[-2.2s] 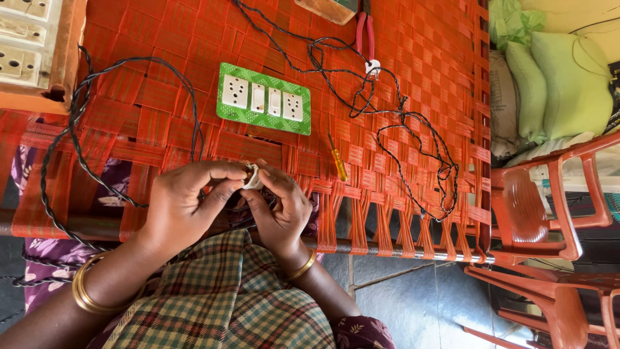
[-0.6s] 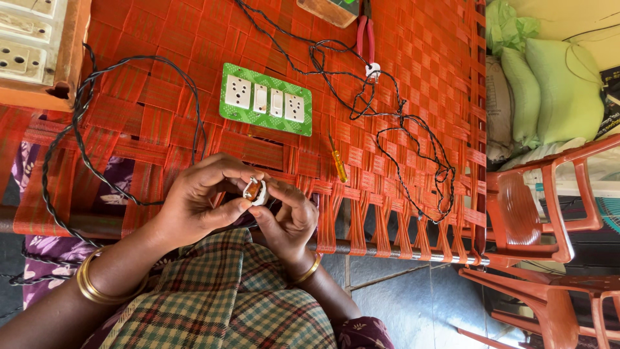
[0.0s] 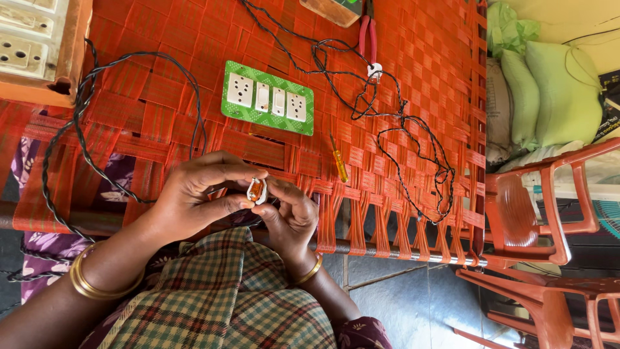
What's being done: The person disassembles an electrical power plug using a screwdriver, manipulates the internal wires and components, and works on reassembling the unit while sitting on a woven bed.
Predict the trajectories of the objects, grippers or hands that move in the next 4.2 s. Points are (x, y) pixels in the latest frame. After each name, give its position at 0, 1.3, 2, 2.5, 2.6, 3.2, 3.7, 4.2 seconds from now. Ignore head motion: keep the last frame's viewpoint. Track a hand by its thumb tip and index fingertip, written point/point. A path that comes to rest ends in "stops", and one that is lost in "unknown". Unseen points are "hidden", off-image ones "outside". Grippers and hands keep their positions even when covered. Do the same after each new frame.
orange two-pin plug insert with black cord: (255, 190) (245, 175) (255, 177) (255, 180) (253, 180) (256, 185) (254, 178) (249, 177)
white plug casing half: (262, 193) (253, 185) (262, 180) (262, 182) (261, 181) (263, 188) (262, 182) (259, 181)
left hand: (247, 202)/(261, 173) (242, 182)/(247, 158) (242, 189)/(251, 163) (245, 191)/(257, 162) (245, 193)/(256, 163) (249, 202)/(259, 170) (249, 194)/(253, 165) (247, 197)/(254, 164)
right hand: (257, 211)/(270, 189) (244, 199)/(265, 181) (254, 192)/(270, 176) (256, 193)/(269, 178) (257, 190)/(268, 176) (257, 204)/(271, 182) (257, 196)/(271, 177) (257, 193)/(267, 176)

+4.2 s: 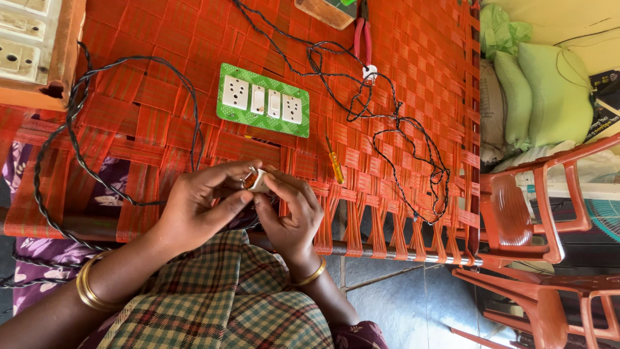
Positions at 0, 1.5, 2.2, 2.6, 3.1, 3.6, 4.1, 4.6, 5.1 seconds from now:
orange two-pin plug insert with black cord: (249, 177) (236, 176) (235, 177) (232, 174) (229, 174) (217, 162) (213, 154) (214, 152) (223, 157)
white plug casing half: (260, 181) (279, 208) (269, 218) (264, 225) (277, 208) (288, 192) (298, 179) (296, 168) (250, 187)
white plug casing half: hidden (242, 183) (244, 181) (241, 185) (237, 182) (224, 170) (221, 164) (222, 162) (233, 166)
left hand: (247, 197)/(254, 164) (227, 189)/(237, 166) (235, 191)/(242, 166) (230, 175)/(236, 178) (226, 171)/(236, 170) (213, 156)/(218, 160) (212, 152)/(216, 157) (212, 150)/(215, 155) (227, 154)/(230, 153)
right hand: (258, 193)/(267, 177) (250, 197)/(257, 190) (250, 198)/(252, 189) (242, 200)/(254, 198) (247, 195)/(255, 198) (237, 209)/(242, 185) (284, 177)/(296, 156) (290, 172)/(300, 153) (243, 199)/(260, 179)

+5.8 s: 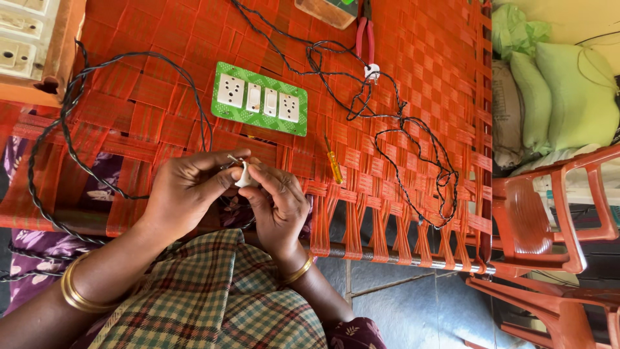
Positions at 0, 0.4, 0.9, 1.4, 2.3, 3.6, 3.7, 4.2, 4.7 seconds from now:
orange two-pin plug insert with black cord: (236, 165) (244, 166) (229, 157) (235, 158) (242, 156) (247, 155) (245, 155) (236, 145) (226, 189)
white plug casing half: (246, 176) (252, 170) (282, 164) (281, 189) (273, 203) (279, 187) (278, 188) (272, 181) (274, 206)
white plug casing half: hidden hidden (240, 165) (247, 163) hidden (186, 148) (198, 147) (232, 158) (233, 198)
left hand: (236, 172)/(243, 157) (240, 188)/(250, 153) (227, 166)/(238, 157) (235, 175)/(241, 150) (236, 174)/(232, 151) (188, 150)/(187, 114) (198, 149)/(192, 116) (226, 169)/(228, 144) (227, 212)/(241, 170)
right hand: (240, 188)/(252, 167) (247, 182)/(260, 161) (295, 167)/(286, 150) (252, 187)/(257, 176) (247, 194)/(254, 185) (252, 184)/(257, 173) (251, 183)/(256, 173) (246, 173)/(249, 162) (245, 210)/(248, 194)

